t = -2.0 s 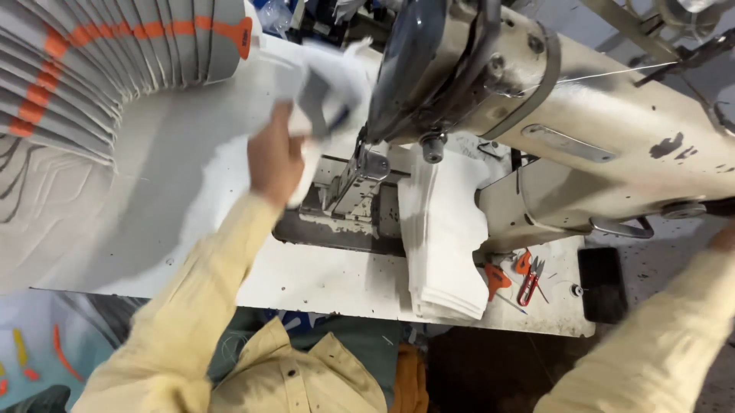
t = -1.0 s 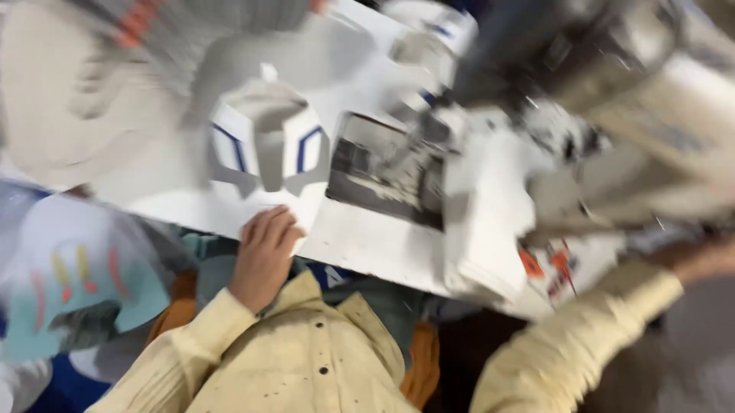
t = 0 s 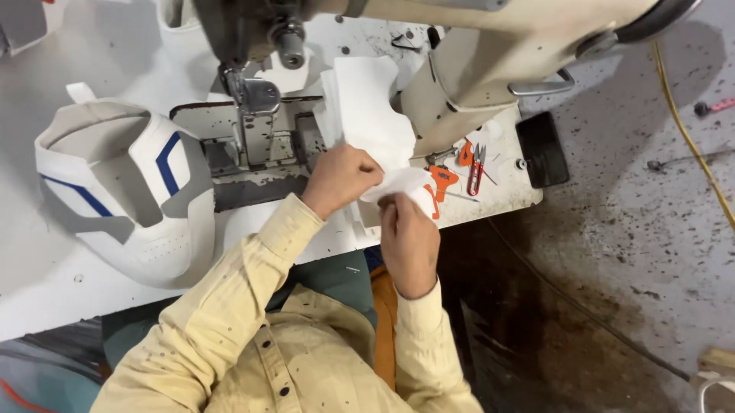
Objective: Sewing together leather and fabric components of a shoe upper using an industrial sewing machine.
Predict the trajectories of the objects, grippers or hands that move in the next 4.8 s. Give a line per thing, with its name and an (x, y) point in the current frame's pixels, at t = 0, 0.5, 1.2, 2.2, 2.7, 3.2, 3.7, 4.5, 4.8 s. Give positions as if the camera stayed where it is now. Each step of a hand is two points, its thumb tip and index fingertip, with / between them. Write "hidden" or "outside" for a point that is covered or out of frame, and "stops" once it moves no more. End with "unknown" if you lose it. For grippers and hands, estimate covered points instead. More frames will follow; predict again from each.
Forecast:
white shoe upper with blue stripes: (129, 189) (129, 189) (96, 201) (106, 178) (122, 152) (140, 44) (131, 33) (140, 43) (139, 42)
white fabric lining piece: (385, 143) (388, 180) (195, 311) (156, 255) (167, 232) (180, 166) (161, 153) (170, 168) (176, 160)
left hand: (378, 171)/(374, 174) (363, 230)/(369, 218) (177, 300)/(177, 291) (122, 251)/(113, 238) (130, 215)/(100, 180) (147, 119)/(127, 72) (152, 111)/(153, 97) (158, 124)/(157, 114) (164, 107)/(158, 99)
right hand: (389, 207)/(387, 207) (374, 146)/(379, 116) (139, 191)/(113, 173) (183, 236)/(167, 217) (193, 191)/(186, 182) (214, 125)/(232, 75) (663, 8)/outside (490, 125)/(540, 79) (263, 193)/(253, 167)

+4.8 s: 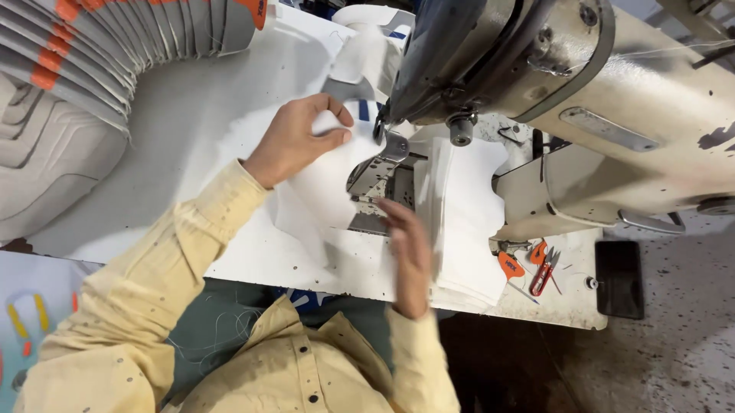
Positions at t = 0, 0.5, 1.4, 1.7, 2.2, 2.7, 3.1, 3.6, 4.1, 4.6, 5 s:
white shoe upper with blue stripes: (354, 86) (317, 141) (312, 165) (347, 211) (357, 210) (327, 182) (343, 183) (318, 155) (330, 174) (329, 168) (307, 179)
white fabric lining piece: (331, 178) (346, 201) (349, 160) (343, 166) (342, 160) (349, 167) (354, 141) (349, 109) (336, 136) (338, 124) (335, 147)
left hand: (349, 138)/(346, 130) (344, 170)/(337, 144) (346, 223)/(362, 182) (339, 223)/(347, 201) (348, 212)/(345, 182) (356, 230)/(369, 204) (341, 190)/(360, 169) (334, 135)/(348, 118) (321, 191)/(351, 167) (342, 173)/(355, 151) (355, 210)/(362, 189)
right hand: (397, 230)/(386, 203) (386, 213)/(383, 215) (375, 228)/(390, 210) (392, 214)/(374, 221) (402, 197)/(366, 195) (378, 202)/(362, 212) (368, 179)/(340, 178) (361, 144)/(327, 141) (348, 199)/(351, 191) (339, 178)/(337, 169) (365, 213)/(366, 199)

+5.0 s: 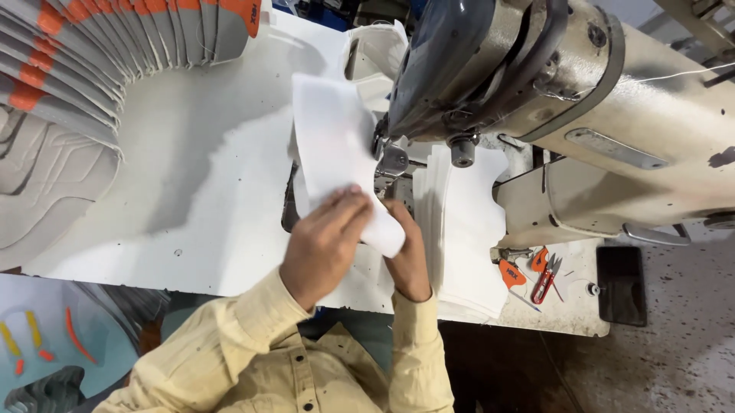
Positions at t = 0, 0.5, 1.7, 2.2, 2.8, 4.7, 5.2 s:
white shoe upper with blue stripes: (310, 189) (326, 193) (314, 150) (318, 127) (331, 187) (372, 82) (372, 82)
white fabric lining piece: (339, 155) (355, 159) (357, 121) (353, 101) (336, 139) hidden hidden
left hand: (360, 222)/(367, 200) (396, 225)/(398, 197) (355, 176)/(360, 166) (367, 159)/(367, 151) (364, 202)/(369, 175) (18, 186)/(7, 196) (292, 305)/(274, 280)
right hand: (371, 222)/(372, 207) (406, 205)/(405, 196) (344, 188)/(343, 175) (352, 167)/(343, 156) (436, 223)/(450, 204) outside (497, 203)/(502, 187)

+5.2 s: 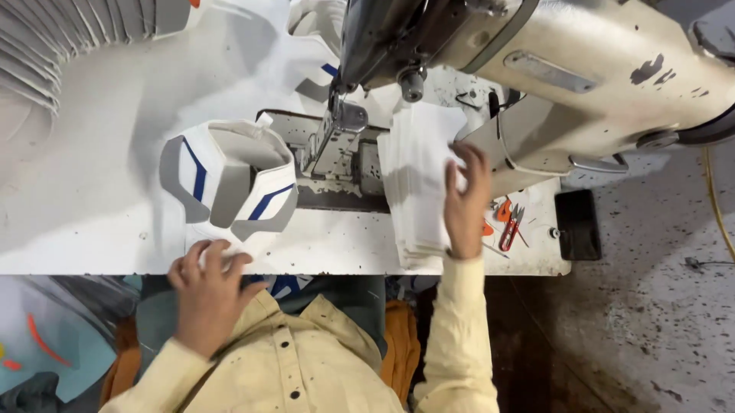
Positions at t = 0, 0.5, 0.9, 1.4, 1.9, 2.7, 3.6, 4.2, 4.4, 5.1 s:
white shoe upper with blue stripes: (235, 189) (215, 210) (205, 213) (210, 161) (212, 161) (302, 59) (300, 58) (301, 49) (297, 52) (297, 60)
white fabric lining piece: (427, 178) (242, 248) (242, 283) (223, 240) (217, 241) (287, 156) (286, 153) (288, 147) (265, 147) (265, 165)
left hand: (264, 284)/(242, 263) (255, 256)/(261, 232) (248, 270)/(248, 261) (233, 234)/(228, 221) (237, 235)/(226, 219) (297, 133)/(299, 88) (295, 129)/(297, 88) (299, 125)/(301, 90) (290, 116)/(296, 94) (292, 130)/(301, 114)
right hand: (449, 161)/(452, 145) (292, 287)/(275, 275) (246, 195)/(235, 187) (269, 235)/(257, 203) (264, 213)/(251, 210) (332, 126)/(353, 98) (333, 127)/(348, 92) (339, 128)/(352, 94) (614, 85)/(566, 76) (570, 184)/(617, 155)

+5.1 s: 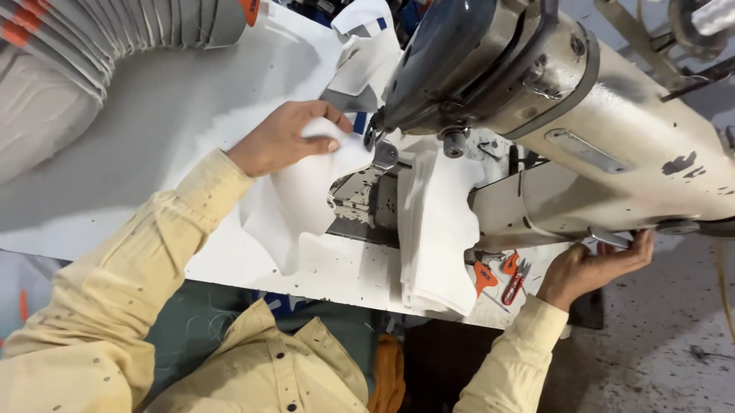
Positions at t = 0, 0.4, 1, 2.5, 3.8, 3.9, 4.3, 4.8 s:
white shoe upper with blue stripes: (358, 89) (355, 87) (330, 97) (355, 195) (340, 189) (338, 176) (318, 159) (329, 178)
white fabric lining piece: (316, 184) (317, 180) (326, 176) (340, 172) (350, 141) (351, 131) (351, 113) (338, 142)
left hand: (337, 151)/(348, 138) (339, 155)/(347, 139) (343, 147)/(335, 126) (347, 222)/(347, 200) (339, 187)/(357, 178) (336, 175)/(355, 165) (338, 142)/(352, 120) (328, 192)/(356, 171)
right hand: (590, 245)/(643, 226) (579, 247)/(633, 230) (353, 201)/(344, 187) (389, 215)/(364, 219) (360, 187)/(338, 192) (358, 173)/(329, 171) (357, 149)/(325, 139) (348, 211)/(348, 187)

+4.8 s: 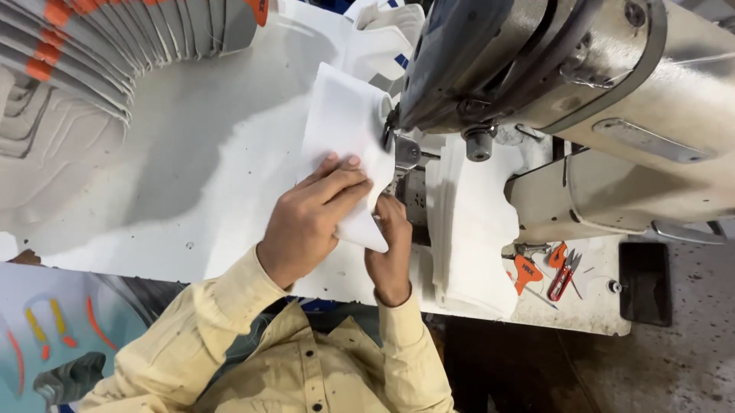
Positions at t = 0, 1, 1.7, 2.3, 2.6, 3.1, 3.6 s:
white shoe upper with blue stripes: (339, 189) (321, 194) (323, 181) (332, 166) (310, 180) (325, 124) (329, 171)
white fabric lining piece: (347, 149) (357, 165) (367, 144) (371, 135) (360, 130) (370, 103) (345, 125)
left hand: (337, 206)/(366, 183) (389, 236)/(393, 215) (384, 211)/(387, 176) (363, 181)/(377, 158) (368, 197)/(374, 179) (364, 156)/(366, 145) (365, 195)/(374, 165)
right hand: (362, 221)/(361, 195) (405, 223)/(406, 208) (390, 192)/(397, 183) (375, 201)/(377, 195) (352, 205)/(349, 200) (357, 167)/(352, 157) (378, 190)/(390, 184)

